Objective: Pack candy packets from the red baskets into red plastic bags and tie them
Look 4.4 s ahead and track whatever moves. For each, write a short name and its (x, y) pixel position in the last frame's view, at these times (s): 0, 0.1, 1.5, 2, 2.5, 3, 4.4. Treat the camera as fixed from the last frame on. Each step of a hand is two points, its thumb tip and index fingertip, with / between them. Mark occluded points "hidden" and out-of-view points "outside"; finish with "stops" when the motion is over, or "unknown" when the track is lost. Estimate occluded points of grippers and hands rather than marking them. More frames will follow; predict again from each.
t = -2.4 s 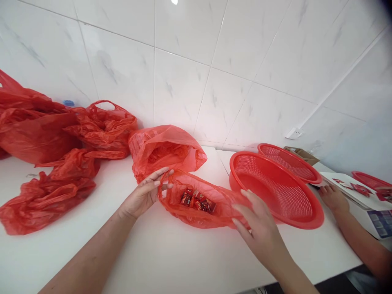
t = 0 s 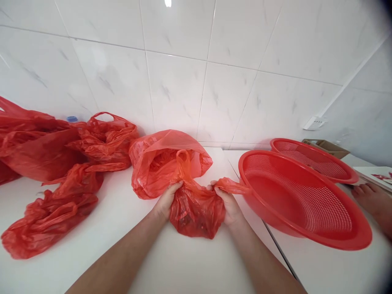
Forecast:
red plastic bag with candy: (196, 208) (197, 208) (200, 209) (200, 214) (202, 224) (207, 227) (208, 215)
right hand: (215, 187)/(214, 185) (218, 186)/(215, 184) (228, 182)/(223, 179) (223, 182)/(227, 198) (200, 198)/(195, 190) (208, 189)/(202, 194) (223, 186)/(219, 184)

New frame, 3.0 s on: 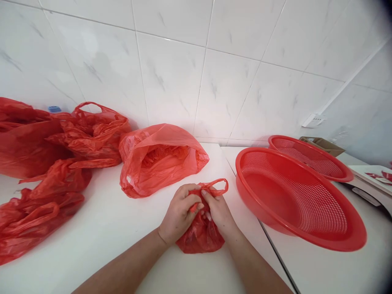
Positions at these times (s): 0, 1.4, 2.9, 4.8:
red plastic bag with candy: (200, 229) (202, 216) (207, 222) (47, 204)
crumpled red plastic bag bundle: (40, 212) (40, 212) (40, 212) (19, 235)
left hand: (203, 205)/(204, 205) (184, 200)/(184, 210) (204, 224)/(207, 210) (64, 193)/(55, 203)
right hand: (203, 189)/(197, 193) (219, 184)/(215, 182) (209, 186)/(206, 187) (206, 193)/(202, 192)

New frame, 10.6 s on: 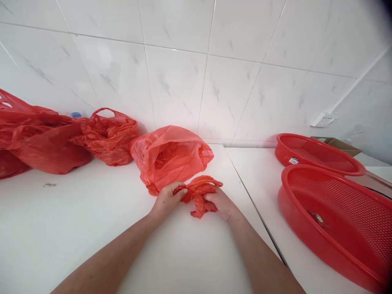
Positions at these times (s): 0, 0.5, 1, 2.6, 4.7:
thin red plastic bag: (200, 194) (202, 178) (197, 193) (206, 198) (206, 218)
left hand: (188, 189)/(187, 186) (170, 178)/(166, 177) (194, 196)/(194, 195) (177, 182)/(178, 185) (193, 212)/(204, 207)
right hand: (205, 198)/(200, 191) (232, 178)/(229, 177) (194, 211)/(194, 206) (236, 180)/(236, 174) (210, 200)/(204, 203)

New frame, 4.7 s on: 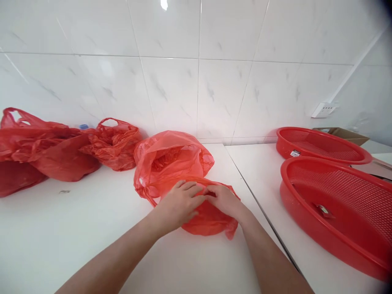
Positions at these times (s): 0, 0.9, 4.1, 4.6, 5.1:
thin red plastic bag: (205, 212) (199, 206) (194, 201) stops
handful of candy packets: (323, 211) (323, 211) hidden hidden (311, 173)
left hand: (192, 208)/(203, 202) (138, 181)/(145, 163) (173, 193)/(160, 171) (171, 192)/(161, 172) (171, 194)/(170, 177)
right hand: (209, 196)/(204, 200) (219, 176)/(217, 179) (376, 162)/outside (376, 162)/outside (301, 170)/(300, 166)

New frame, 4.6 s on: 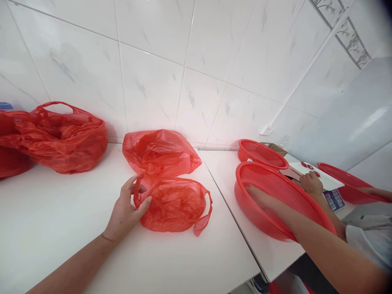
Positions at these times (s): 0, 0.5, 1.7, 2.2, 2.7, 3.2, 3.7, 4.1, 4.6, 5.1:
thin red plastic bag: (173, 204) (173, 205) (168, 208) (169, 207) (169, 208) (161, 213) (168, 209) (164, 178) (173, 185) (173, 183)
handful of candy packets: hidden (262, 176) (163, 208) (163, 208) (163, 208) (163, 208) (163, 208) hidden hidden hidden
small candy packet: hidden (255, 200) hidden hidden hidden (152, 212) (152, 212) hidden hidden hidden
left hand: (148, 197)/(137, 175) (149, 199)/(150, 181) (146, 198)/(149, 181) (147, 196)/(149, 180) (147, 197)/(149, 181) (143, 197)/(145, 179) (142, 193)/(142, 174) (124, 147)/(120, 123) (100, 172)/(91, 147) (164, 197)/(151, 170)
right hand: (293, 169)/(299, 177) (257, 174)/(257, 170) (237, 175)/(237, 170) (291, 169)/(294, 168) unknown

